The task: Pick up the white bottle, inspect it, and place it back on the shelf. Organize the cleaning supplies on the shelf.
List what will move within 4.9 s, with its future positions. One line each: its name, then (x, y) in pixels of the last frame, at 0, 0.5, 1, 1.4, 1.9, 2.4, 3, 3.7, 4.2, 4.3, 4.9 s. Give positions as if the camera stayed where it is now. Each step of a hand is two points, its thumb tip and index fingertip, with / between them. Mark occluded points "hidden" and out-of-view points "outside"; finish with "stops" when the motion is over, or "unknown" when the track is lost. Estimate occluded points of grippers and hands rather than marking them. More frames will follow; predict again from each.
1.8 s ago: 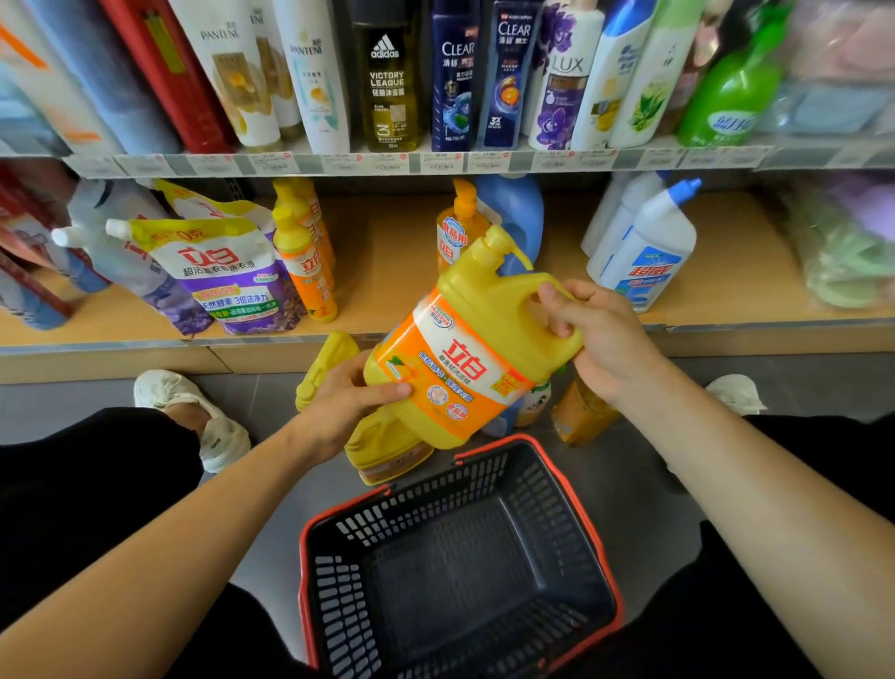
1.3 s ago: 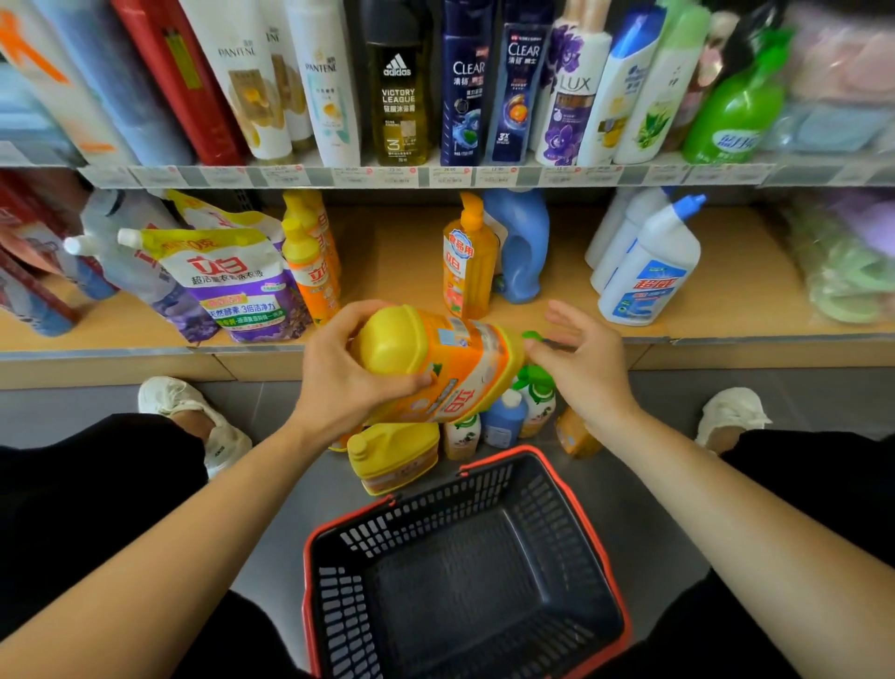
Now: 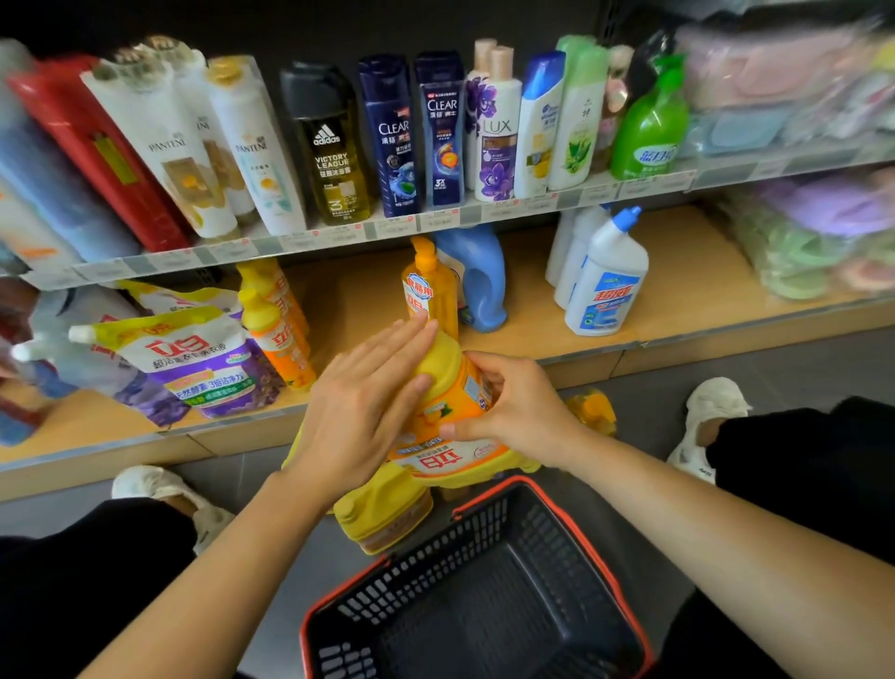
large yellow detergent jug with pump and orange label: (447, 409) (465, 390) (452, 398) (448, 398) (364, 382) (279, 416) (317, 336) (344, 303) (358, 292) stops
slim yellow and orange dish soap bottle: (277, 340) (277, 340) (277, 340) (277, 340) (277, 340) (277, 340) (277, 340) (268, 343) (299, 346) (313, 344) (405, 396)
left hand: (423, 378)/(429, 322) (405, 353)/(399, 316) (376, 339)/(383, 320) (426, 444)/(432, 442) (304, 408)/(318, 442) (311, 403)/(276, 412) (263, 329)/(252, 307) (268, 319)/(247, 296) (291, 320)/(289, 297) (300, 309)/(299, 286) (336, 317)/(348, 310)
right hand: (439, 426)/(442, 368) (467, 402)/(470, 349) (484, 392)/(478, 352) (485, 376)/(483, 352) (442, 368)/(428, 356) (357, 438)/(335, 344) (360, 367)/(367, 324) (361, 334)/(393, 317) (374, 389)/(380, 360) (371, 388)/(376, 351) (393, 437)/(401, 398)

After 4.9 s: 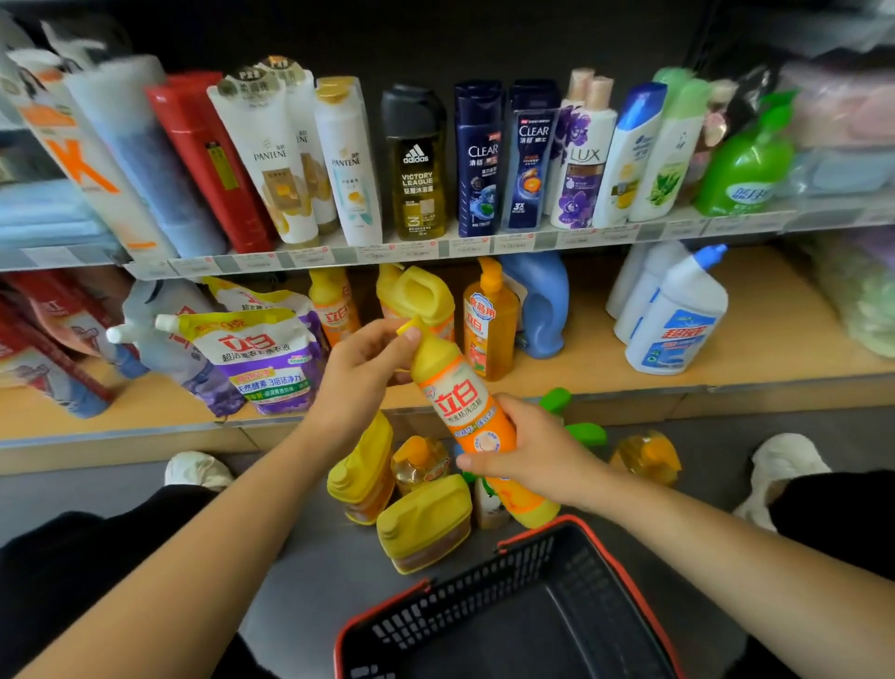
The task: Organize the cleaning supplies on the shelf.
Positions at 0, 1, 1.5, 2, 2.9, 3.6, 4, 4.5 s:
slim yellow and orange dish soap bottle: (473, 420) (484, 376) (478, 341) (469, 318) (452, 334) (488, 400) (479, 415) (472, 416)
left hand: (414, 333)/(424, 327) (462, 322)/(421, 283) (430, 322)/(397, 272) (417, 315)/(372, 274) (422, 308)/(365, 262) (457, 330)/(470, 303) (453, 327)/(460, 294) (450, 318)/(437, 298)
right hand: (456, 461)/(465, 421) (490, 441)/(486, 360) (525, 380)/(526, 344) (544, 341)/(547, 313) (529, 342)/(518, 343) (486, 435)/(475, 380) (475, 440)/(460, 392) (459, 437)/(462, 379)

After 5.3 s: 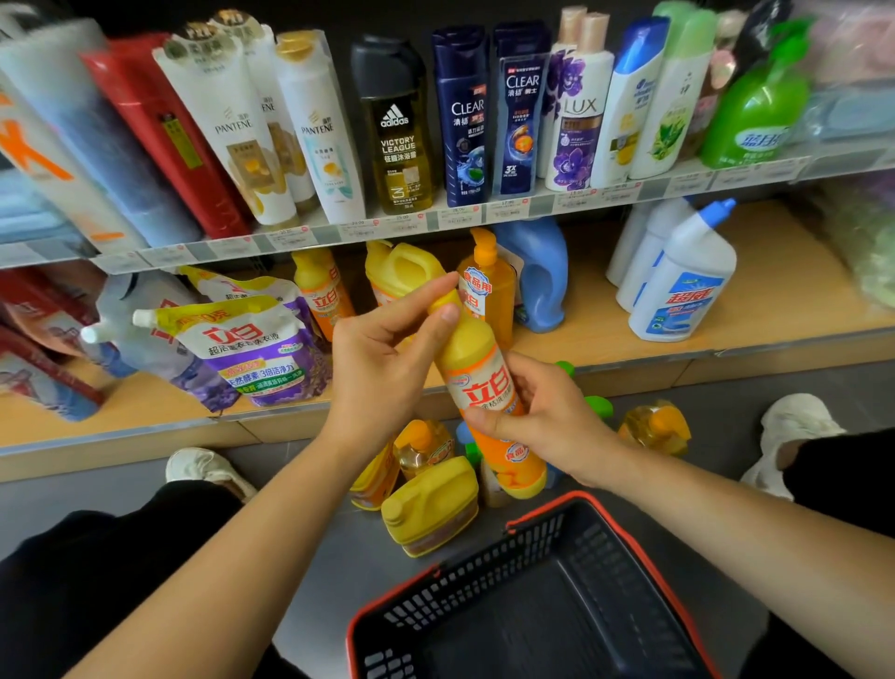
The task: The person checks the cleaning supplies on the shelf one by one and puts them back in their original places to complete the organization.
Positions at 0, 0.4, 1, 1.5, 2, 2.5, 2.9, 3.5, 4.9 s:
slim yellow and orange dish soap bottle: (487, 396) (481, 408) (506, 367) (528, 329) (470, 371) (489, 412) (486, 415) (457, 393) (293, 482)
left hand: (446, 310)/(444, 273) (433, 296)/(441, 270) (458, 362)/(470, 340) (515, 437)/(483, 387) (474, 378)/(442, 313) (499, 391)/(485, 347) (464, 359)/(469, 352) (444, 455)/(443, 411) (316, 483)/(298, 454)
right hand: (463, 410)/(462, 366) (466, 414)/(451, 378) (493, 372)/(486, 340) (541, 316)/(520, 303) (504, 368)/(518, 349) (481, 430)/(469, 367) (471, 437)/(460, 362) (461, 387)/(461, 339) (301, 306)/(319, 271)

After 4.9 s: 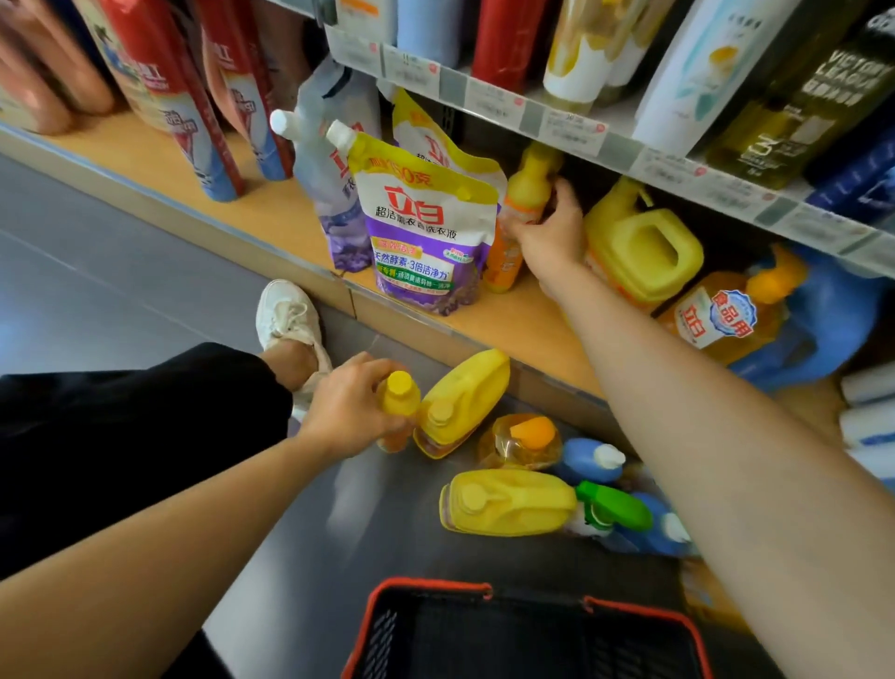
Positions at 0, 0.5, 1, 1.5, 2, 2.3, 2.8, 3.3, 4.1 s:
slim yellow and orange dish soap bottle: (397, 410) (405, 454) (417, 462) stops
slim yellow and orange dish soap bottle: (519, 220) (526, 256) (624, 396) (768, 653) (800, 651) (818, 670) (803, 615) (805, 576) (832, 655)
left hand: (413, 420)/(408, 377) (435, 464)/(426, 407) (586, 461)/(563, 353) (693, 631)/(696, 558) (728, 661)/(712, 533) (705, 648)/(734, 571) (726, 624)/(719, 502) (669, 551)/(679, 458) (724, 624)/(742, 530)
right hand: (497, 216)/(536, 185) (505, 254)/(546, 220) (625, 370)/(652, 317) (861, 479)/(835, 449) (849, 503)/(871, 542) (883, 520)/(861, 500) (878, 516)/(861, 459) (881, 561)/outside outside

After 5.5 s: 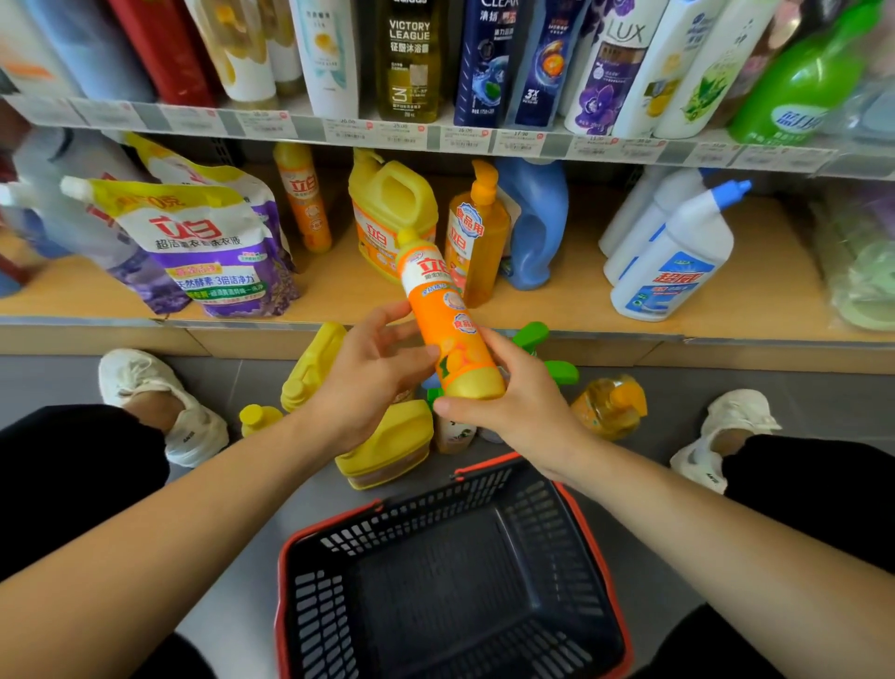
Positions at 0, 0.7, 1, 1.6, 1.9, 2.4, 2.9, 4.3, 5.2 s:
slim yellow and orange dish soap bottle: (447, 319) (464, 343) (460, 349) (451, 338) (443, 345) (396, 310) (397, 304) (371, 353) (371, 353)
slim yellow and orange dish soap bottle: (303, 196) (303, 196) (303, 196) (303, 196) (303, 196) (303, 196) (303, 196) (303, 196) (325, 235)
left hand: (439, 353)/(420, 309) (465, 388)/(458, 310) (466, 390)/(456, 316) (461, 380)/(446, 308) (449, 376)/(433, 310) (388, 309)/(381, 286) (328, 351)/(328, 340) (323, 348)/(312, 339) (335, 349)/(316, 349)
right hand: (434, 408)/(456, 328) (474, 339)/(477, 310) (490, 311)/(469, 295) (475, 333)/(482, 293) (490, 315)/(498, 306) (437, 402)/(436, 353) (423, 318)/(436, 270) (316, 276)/(335, 247) (319, 287)/(337, 263)

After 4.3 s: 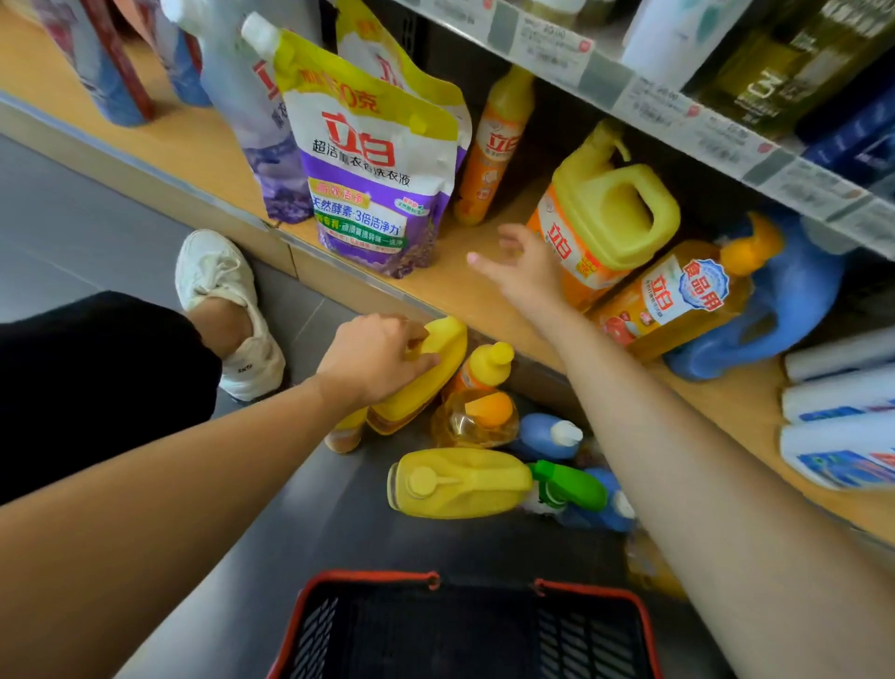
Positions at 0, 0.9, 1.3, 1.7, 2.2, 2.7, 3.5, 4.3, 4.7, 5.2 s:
slim yellow and orange dish soap bottle: (492, 147) (499, 215) (534, 276) (685, 377) (722, 614) (715, 543) outside outside outside outside
left hand: (441, 350)/(426, 328) (452, 357)/(426, 342) (440, 377)/(430, 332) (617, 406)/(595, 328) (652, 451)/(642, 396) (627, 417)/(617, 356) (772, 636)/(739, 492) (770, 561)/(818, 551) (753, 590)/(786, 491) (683, 549)/(727, 508)
right hand: (466, 259)/(497, 232) (458, 269)/(486, 249) (520, 337)/(551, 293) (619, 466)/(674, 416) (680, 637)/(646, 528) (713, 593)/(683, 548) (631, 627)/(679, 506) (607, 621)/(644, 513) (620, 631)/(638, 513) (639, 630)/(631, 517)

